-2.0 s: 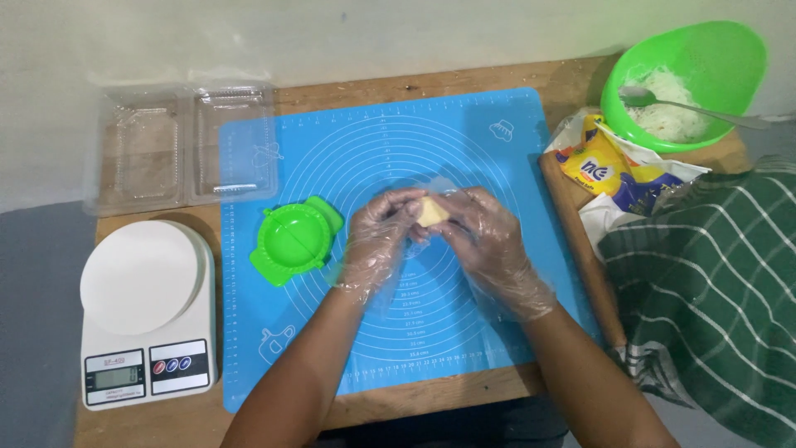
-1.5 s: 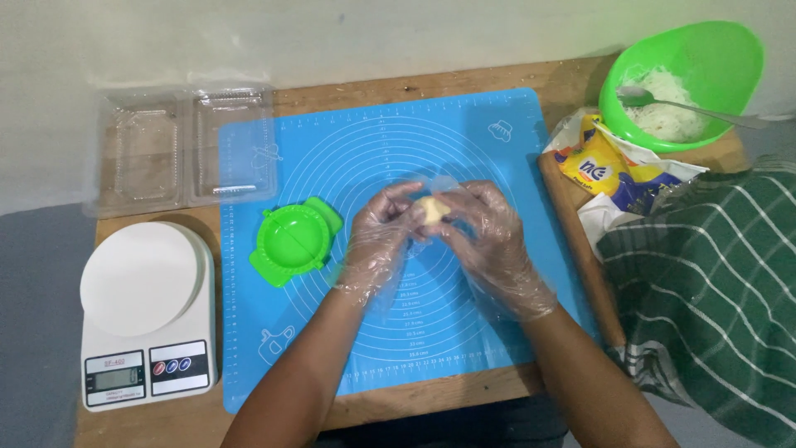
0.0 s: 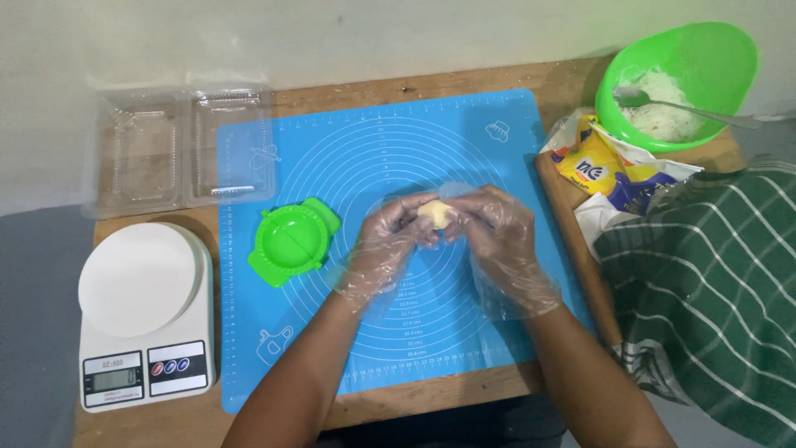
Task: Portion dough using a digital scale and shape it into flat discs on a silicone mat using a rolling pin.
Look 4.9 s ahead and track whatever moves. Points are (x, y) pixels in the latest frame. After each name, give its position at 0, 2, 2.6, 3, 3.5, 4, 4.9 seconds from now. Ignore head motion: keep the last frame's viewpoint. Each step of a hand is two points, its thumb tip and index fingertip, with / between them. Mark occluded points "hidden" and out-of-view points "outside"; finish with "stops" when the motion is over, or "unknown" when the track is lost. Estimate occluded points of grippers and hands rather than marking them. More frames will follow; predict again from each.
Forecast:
small pale yellow dough piece: (435, 214) (448, 168) (425, 191) (421, 197) (424, 192) stops
right hand: (449, 210)/(447, 199) (439, 180)/(452, 151) (422, 199)/(424, 186) (429, 198)/(426, 189) (436, 189)/(426, 177) (425, 207)/(431, 172) (441, 187)/(432, 175)

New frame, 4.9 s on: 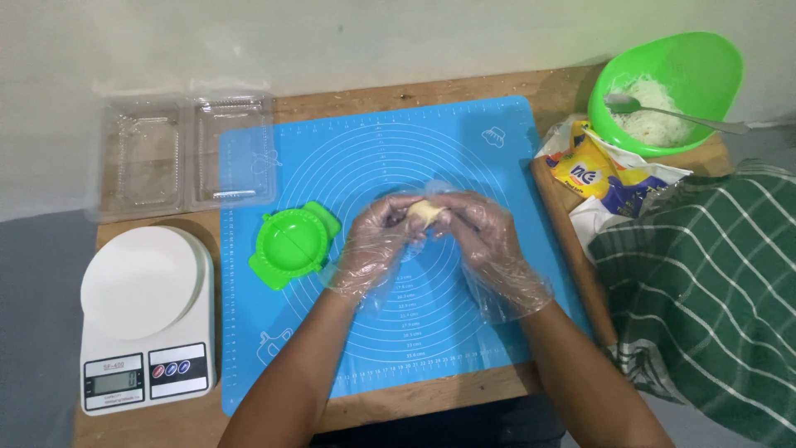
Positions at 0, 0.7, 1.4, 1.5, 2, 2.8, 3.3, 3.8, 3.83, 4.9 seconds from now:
left hand: (434, 217)/(427, 195) (423, 210)/(430, 207) (430, 209)/(418, 193) (424, 212)/(416, 201) (436, 230)/(421, 200) (438, 228)/(423, 203) (443, 232)/(425, 207) (451, 231)/(425, 192) (447, 229)/(422, 194) (406, 196)/(406, 181)
right hand: (441, 211)/(432, 199) (447, 211)/(442, 202) (420, 229)/(421, 197) (425, 224)/(423, 202) (434, 214)/(432, 209) (431, 219)/(433, 207) (434, 214)/(434, 203) (438, 208)/(439, 204) (437, 207)/(437, 206) (416, 220)/(429, 185)

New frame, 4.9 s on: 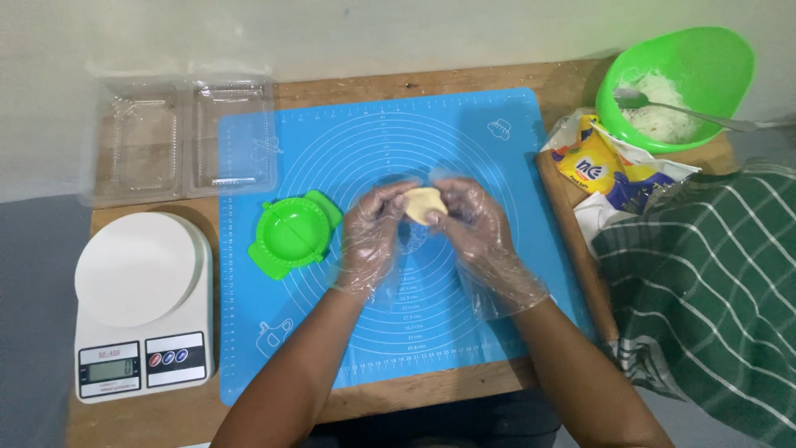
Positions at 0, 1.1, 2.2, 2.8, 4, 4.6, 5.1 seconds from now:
left hand: (412, 187)/(412, 173) (427, 200)/(419, 188) (427, 201)/(420, 186) (433, 208)/(424, 190) (444, 223)/(424, 180) (439, 218)/(423, 181) (411, 193)/(423, 186)
right hand: (422, 212)/(435, 177) (441, 205)/(441, 203) (421, 219)/(424, 194) (441, 201)/(442, 202) (435, 208)/(438, 196) (443, 201)/(442, 197) (434, 205)/(434, 200)

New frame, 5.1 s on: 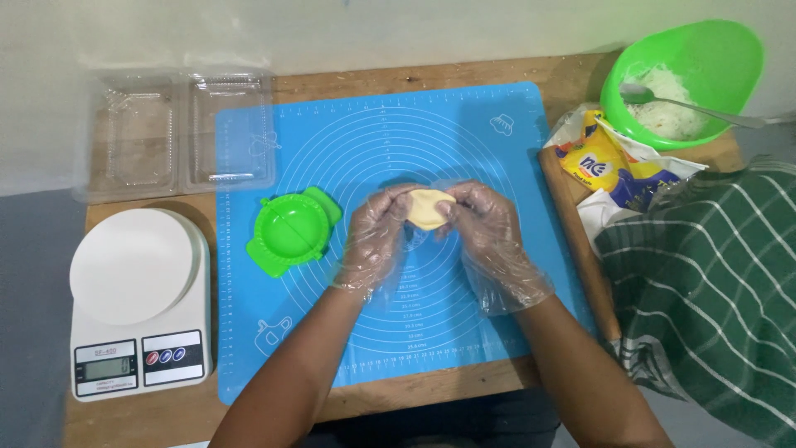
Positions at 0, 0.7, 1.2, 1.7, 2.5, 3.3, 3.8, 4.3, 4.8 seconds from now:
left hand: (413, 191)/(425, 183) (422, 203)/(405, 179) (424, 200)/(406, 177) (448, 216)/(428, 179) (436, 213)/(427, 202) (434, 208)/(423, 190) (426, 203)/(426, 196) (445, 208)/(426, 177) (427, 197)/(417, 187)
right hand: (437, 203)/(437, 197) (447, 198)/(445, 203) (441, 201)/(442, 208) (438, 204)/(440, 182) (435, 206)/(436, 191) (439, 204)/(437, 198) (431, 211)/(429, 191) (434, 209)/(438, 192) (441, 202)/(445, 172)

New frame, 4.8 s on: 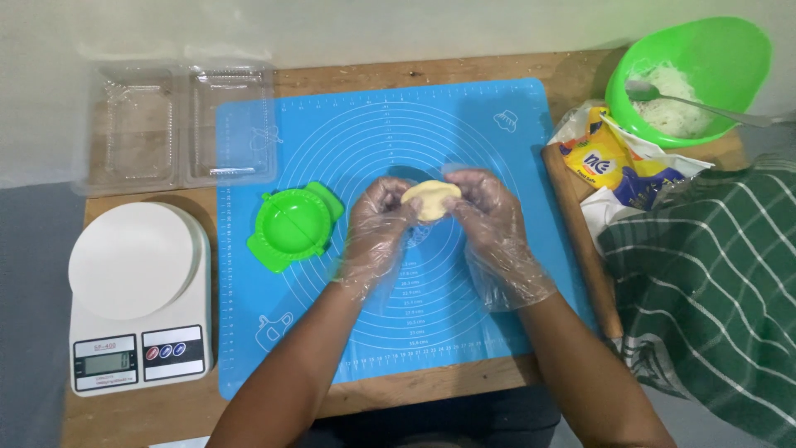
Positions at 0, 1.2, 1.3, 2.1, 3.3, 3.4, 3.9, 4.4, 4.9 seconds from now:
small pale yellow dough piece: (430, 199) (433, 211) (432, 214) (432, 208) (436, 218) (433, 216) stops
left hand: (429, 195)/(419, 185) (436, 196)/(432, 189) (440, 193)/(440, 190) (427, 196)/(424, 189) (436, 201)/(431, 192) (429, 203)/(429, 200) (423, 196)/(421, 188) (445, 205)/(432, 179) (439, 199)/(432, 192)
right hand: (444, 200)/(448, 169) (435, 201)/(435, 201) (433, 204)/(434, 200) (433, 211)/(441, 193) (439, 200)/(435, 199) (441, 193)/(437, 193) (428, 204)/(439, 179) (433, 204)/(439, 198) (433, 203)/(434, 195)

